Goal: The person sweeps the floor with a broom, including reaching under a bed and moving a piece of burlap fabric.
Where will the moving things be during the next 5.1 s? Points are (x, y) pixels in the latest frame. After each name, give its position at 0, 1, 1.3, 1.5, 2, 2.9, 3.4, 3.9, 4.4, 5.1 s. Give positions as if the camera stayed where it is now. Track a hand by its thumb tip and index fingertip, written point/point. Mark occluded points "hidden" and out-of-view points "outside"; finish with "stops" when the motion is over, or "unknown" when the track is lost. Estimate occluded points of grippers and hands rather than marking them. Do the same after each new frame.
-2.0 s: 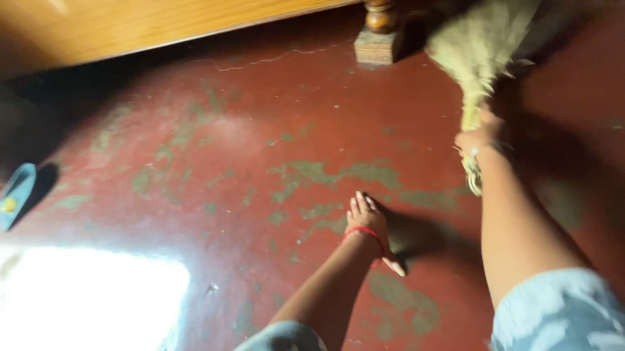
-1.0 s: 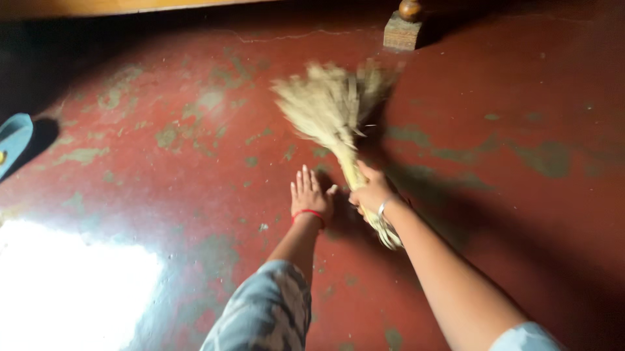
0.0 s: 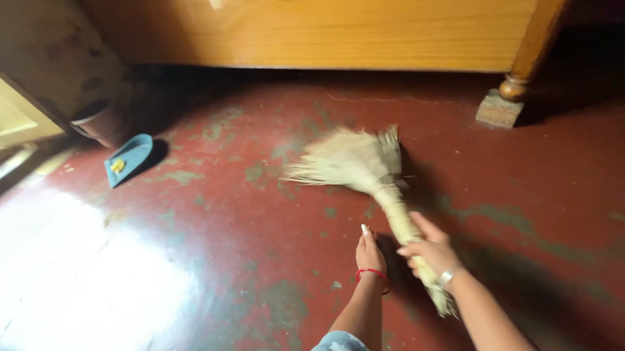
straw hand broom: (379, 181) (401, 173) (391, 212) (302, 207) (355, 244) (355, 248) (243, 199) (306, 246) (239, 199) (214, 215)
left hand: (367, 230)/(371, 226) (332, 178)/(328, 161) (338, 271)/(324, 261) (321, 223)/(320, 237) (334, 267)/(327, 259) (321, 251)/(326, 249) (237, 214)/(230, 220) (284, 276)/(285, 255) (242, 221)/(236, 217) (212, 242)/(197, 226)
right hand: (403, 252)/(406, 216) (378, 242)/(400, 213) (367, 270)/(382, 245) (311, 276)/(317, 250) (388, 269)/(405, 250) (362, 317)/(382, 255) (356, 306)/(385, 245) (360, 312)/(379, 250) (356, 307)/(380, 242) (362, 303)/(382, 240)

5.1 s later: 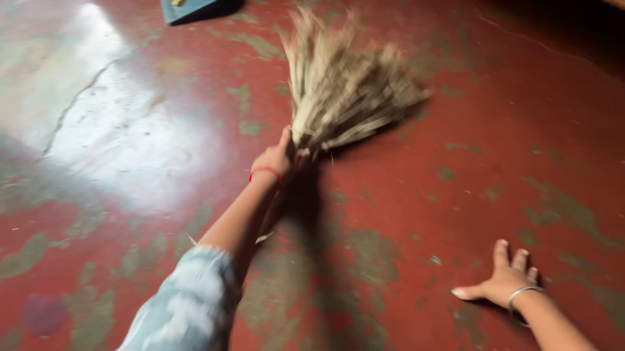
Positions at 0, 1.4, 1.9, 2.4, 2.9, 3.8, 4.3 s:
straw hand broom: (317, 122) (272, 191) (231, 92) (318, 156) (321, 77) (384, 77) (406, 97)
left hand: (306, 154)/(289, 127) (255, 240)/(231, 203) (234, 116)/(206, 96) (308, 196)/(288, 162) (317, 111)/(300, 87) (363, 89)/(359, 77) (378, 91)/(376, 104)
right hand: (452, 286)/(500, 232) (345, 209)/(378, 160) (341, 205)/(376, 151) (341, 206)/(370, 176) (365, 190)/(393, 162) (450, 210)/(488, 198) (451, 209)/(488, 198)

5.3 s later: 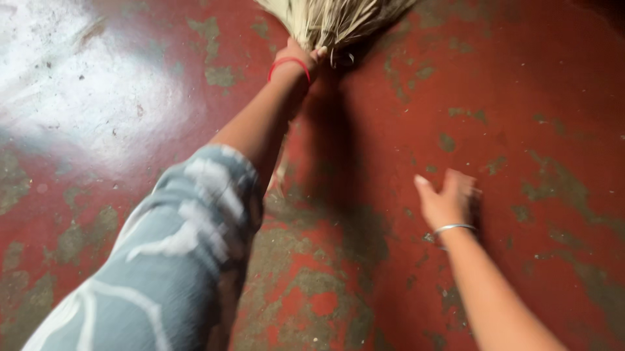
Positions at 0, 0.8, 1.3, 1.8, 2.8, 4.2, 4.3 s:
straw hand broom: (320, 23) outside (513, 109) outside (542, 94) (595, 89) (566, 81)
left hand: (322, 59)/(300, 50) (443, 98)/(425, 47) (373, 200)/(369, 152) (410, 224)/(371, 137) (381, 196)/(371, 131) unknown
right hand: (423, 182)/(464, 173) (507, 228)/(565, 214) (428, 189)/(469, 150) (519, 182)/(580, 159) (492, 191)/(535, 154) (585, 113)/(593, 118) (537, 116)/(554, 122)

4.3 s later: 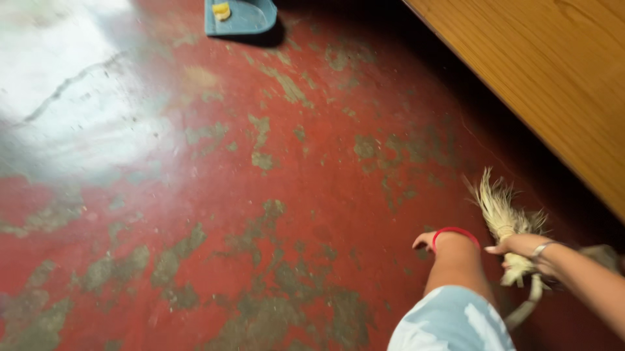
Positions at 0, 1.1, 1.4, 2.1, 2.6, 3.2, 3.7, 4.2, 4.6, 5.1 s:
straw hand broom: (511, 229) (559, 232) (518, 181) (575, 245) (487, 163) (578, 237) (465, 161) (564, 236) (465, 175) (543, 247)
left hand: (419, 282)/(400, 226) (435, 228)/(408, 196) (432, 229)/(408, 198) (432, 229)/(408, 196) (425, 258)/(406, 198) (470, 265)/(449, 205) stops
right hand: (492, 249)/(503, 257) (516, 273)/(546, 259) (491, 229)/(499, 219) (518, 271)/(557, 266) (462, 223)/(488, 199) (534, 257)/(561, 250) (466, 232)/(469, 201) (525, 254)/(556, 246) (460, 227)/(472, 202) (521, 255)/(547, 243)

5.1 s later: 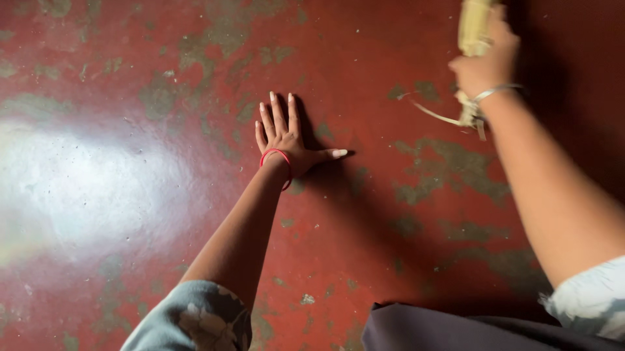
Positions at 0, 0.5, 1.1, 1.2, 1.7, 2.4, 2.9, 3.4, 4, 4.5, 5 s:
straw hand broom: (476, 21) (219, 52) (472, 2) (404, 8) (147, 32) (157, 82) (317, 22) (148, 77) (311, 53) (286, 49) (244, 72)
left hand: (345, 158)/(288, 95) (338, 152)/(282, 95) (311, 147)/(265, 101) (263, 140)/(219, 116) (233, 166)/(190, 149) (234, 166)/(190, 142) (232, 163)/(191, 144) (232, 166)/(188, 143) (239, 160)/(200, 141) (241, 158)/(207, 143) (241, 153)/(204, 142)
right hand: (448, 62)/(480, 8) (319, 121)/(293, 71) (409, 71)/(448, 9) (373, 108)/(404, 49) (231, 136)/(220, 86) (237, 165)/(219, 110) (332, 117)/(349, 93) (249, 157)/(257, 118) (316, 166)/(354, 122) (309, 144)/(329, 118) (279, 173)/(296, 141)

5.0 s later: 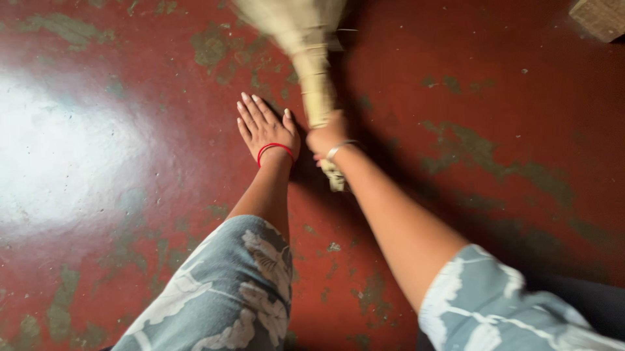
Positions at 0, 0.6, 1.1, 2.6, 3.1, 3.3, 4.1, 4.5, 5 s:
straw hand broom: (306, 39) (475, 30) (236, 24) outside outside outside outside outside outside
left hand: (286, 112)/(252, 96) (282, 107)/(248, 88) (276, 114)/(245, 89) (294, 71)/(256, 47) (292, 70)/(255, 46) (291, 74)/(255, 48) (293, 72)/(256, 47) (292, 74)/(256, 48) (286, 70)/(251, 49)
right hand: (316, 136)/(333, 112) (411, 78)/(425, 87) (275, 116)/(282, 110) (383, 47)/(421, 14) (349, 14)/outside (272, 37)/outside outside outside (389, 4)/outside

